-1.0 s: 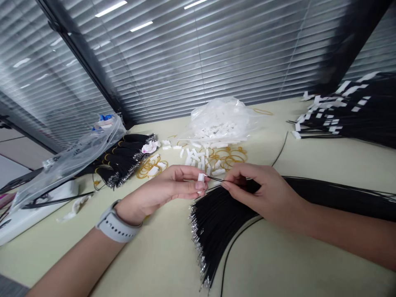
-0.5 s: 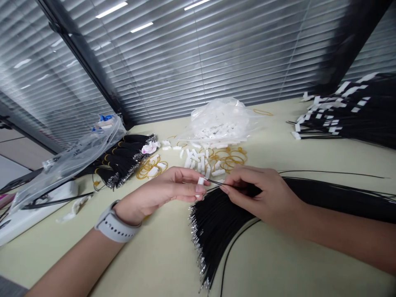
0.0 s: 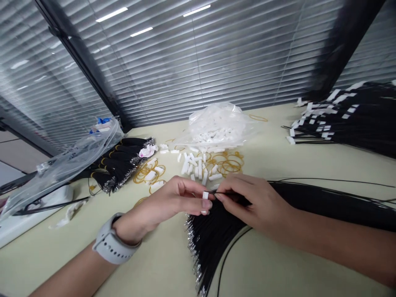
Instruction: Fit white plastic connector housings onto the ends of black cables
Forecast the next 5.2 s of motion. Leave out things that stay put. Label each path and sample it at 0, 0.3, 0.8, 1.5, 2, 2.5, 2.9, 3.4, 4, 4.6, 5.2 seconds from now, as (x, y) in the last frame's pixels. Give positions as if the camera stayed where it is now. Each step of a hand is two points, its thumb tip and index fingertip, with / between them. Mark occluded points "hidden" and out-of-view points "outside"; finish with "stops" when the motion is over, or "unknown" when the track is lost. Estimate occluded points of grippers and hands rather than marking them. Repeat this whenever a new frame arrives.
white connector housing: (205, 196) (207, 199) (197, 182) (199, 184) (201, 190) (207, 196) (198, 185) (195, 184) (196, 185) (192, 182) (192, 182)
thin black cable: (297, 179) (304, 176) (298, 175) (305, 180) (304, 183) (303, 177) (298, 175) (285, 177) (300, 183) (281, 178) (281, 177)
thin black cable: hidden hidden (211, 190) (213, 187) (213, 191) (215, 193) (298, 178) (285, 181) hidden hidden hidden
thin black cable: hidden hidden hidden hidden hidden hidden hidden (207, 196) (211, 192) (211, 189) (213, 186)
left hand: (213, 204)/(215, 203) (216, 209)/(217, 208) (203, 192)/(203, 186) (205, 193)/(207, 188) (208, 200)/(209, 200) (214, 206)/(214, 204) (206, 194)/(205, 184) (203, 194)/(202, 184) (203, 196)/(202, 184) (201, 192)/(199, 182) (200, 191)/(199, 181)
right hand: (223, 194)/(224, 199) (223, 199)/(223, 205) (227, 193)/(220, 195) (226, 189)/(225, 195) (226, 192)/(226, 196) (227, 194)/(221, 197) (216, 215)/(218, 218) (215, 194)/(218, 203) (215, 194)/(216, 194) (219, 186)/(223, 194) (225, 188)/(224, 192)

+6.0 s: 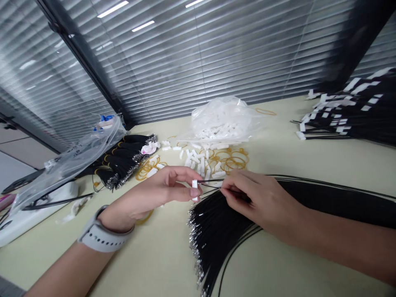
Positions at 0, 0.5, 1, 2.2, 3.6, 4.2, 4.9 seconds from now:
white connector housing: (195, 185) (196, 188) (209, 200) (194, 182) (196, 179) stops
thin black cable: (294, 176) (293, 179) (297, 177) (289, 176) (296, 169) (284, 173) (279, 170)
thin black cable: (215, 187) (216, 189) (217, 197) (290, 180) hidden hidden hidden
left hand: (201, 193)/(204, 184) (200, 196)/(205, 188) (217, 209)/(220, 198) (200, 191)/(203, 180) (204, 186)/(204, 179) (202, 185)/(201, 178) (201, 185)/(201, 178)
right hand: (230, 190)/(232, 196) (230, 192)/(231, 197) (226, 197)/(228, 204) (228, 216)/(223, 221) (225, 191)/(225, 199) (227, 185)/(233, 193) (231, 185)/(233, 190)

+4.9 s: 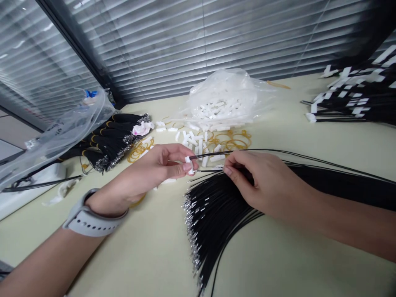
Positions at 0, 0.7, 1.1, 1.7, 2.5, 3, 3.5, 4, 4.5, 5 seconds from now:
white connector housing: (188, 161) (189, 163) (190, 164) (195, 166) (192, 165) (191, 163) (191, 163) (192, 164) (195, 169) (203, 171)
thin black cable: (288, 152) (289, 155) (292, 155) (299, 155) (294, 156) (291, 155) (292, 156) (293, 155) (295, 157) (307, 153)
thin black cable: (215, 170) (215, 171) (214, 173) (212, 173) (212, 175) (214, 173) (214, 174) (215, 175) (214, 180) (214, 179)
left hand: (196, 168)/(197, 161) (197, 171)/(197, 163) (198, 173)/(200, 164) (203, 174)/(202, 164) (200, 173)/(200, 163) (199, 173)/(199, 162) (197, 172)/(199, 161) (200, 173)/(201, 162) (203, 177)/(204, 168) (213, 179)/(212, 172)
right hand: (229, 169)/(232, 174) (231, 169)/(231, 174) (230, 171)/(230, 176) (226, 173)/(223, 179) (228, 171)/(222, 176) (234, 173)/(230, 177) (234, 175)/(232, 179) (233, 176)/(230, 179) (231, 179)/(225, 182) (229, 181)/(218, 183)

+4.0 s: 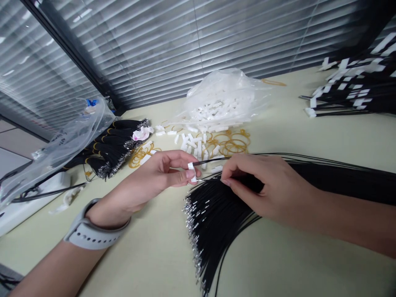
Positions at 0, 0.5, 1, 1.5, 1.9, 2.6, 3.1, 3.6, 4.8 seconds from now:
white connector housing: (191, 167) (194, 172) (202, 174) (203, 172) (207, 171) (209, 169) (206, 167) (205, 166) hidden
thin black cable: (291, 154) (293, 156) (305, 151) (311, 151) (317, 143) (318, 132) (317, 139) (324, 139) (288, 79)
left hand: (199, 176)/(200, 165) (202, 180)/(203, 170) (212, 181)/(211, 174) (213, 182)/(212, 170) (218, 184)/(214, 170) (223, 179)/(216, 167) (216, 174)/(214, 162) (218, 175)/(213, 163) (283, 247)/(246, 158)
right hand: (232, 177)/(230, 181) (230, 181)/(224, 184) (228, 183)/(217, 185) (222, 182)/(217, 186) (227, 179)/(223, 187) (229, 178)/(224, 184) (224, 173)/(223, 181) (224, 174)/(223, 183) (262, 77)/(250, 116)

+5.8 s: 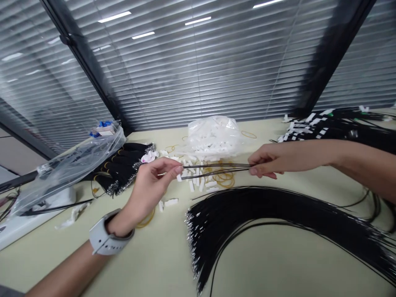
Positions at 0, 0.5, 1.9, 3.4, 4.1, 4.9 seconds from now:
white connector housing: (180, 172) (195, 196) (193, 196) (195, 201) (200, 202) (199, 202)
thin black cable: (241, 166) (233, 185) (250, 180) (246, 185) (245, 181) (247, 185)
left hand: (186, 169)/(184, 170) (200, 189)/(199, 192) (201, 202)/(197, 199) (201, 207)/(199, 201) (208, 211)/(206, 207) (205, 210)/(206, 204)
right hand: (249, 176)/(268, 180) (241, 189)/(249, 190) (216, 199)/(217, 206) (222, 199)/(221, 205) (217, 200)/(215, 204) (218, 203)/(218, 210)

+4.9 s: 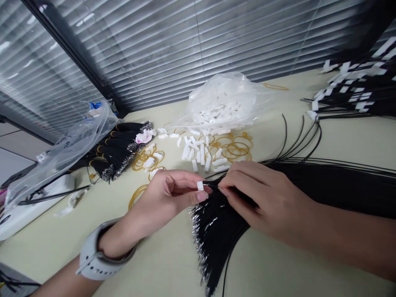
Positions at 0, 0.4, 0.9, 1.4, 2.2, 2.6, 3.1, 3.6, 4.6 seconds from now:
white connector housing: (200, 186) (203, 192) (200, 185) (195, 180) (195, 182) (194, 182) (194, 182) (196, 183) (201, 190)
thin black cable: (272, 160) (276, 159) (275, 156) (280, 154) (285, 153) (288, 154) (287, 155) (286, 156) (270, 157)
thin black cable: hidden hidden hidden hidden (216, 178) (215, 177) (215, 177) (216, 179) (211, 186)
left hand: (210, 197)/(210, 188) (212, 203)/(212, 195) (209, 196)/(206, 191) (205, 189)/(200, 182) (205, 192)/(202, 184) (204, 191)/(201, 182) (204, 189)/(202, 181) (205, 192)/(202, 182) (213, 199)/(212, 190)
right hand: (228, 186)/(227, 195) (228, 189)/(227, 198) (227, 181)/(225, 187) (232, 186)/(239, 195) (229, 174)/(234, 183) (232, 175)/(234, 184) (238, 180)/(234, 187) (228, 177)/(232, 185) (225, 184)/(225, 190)

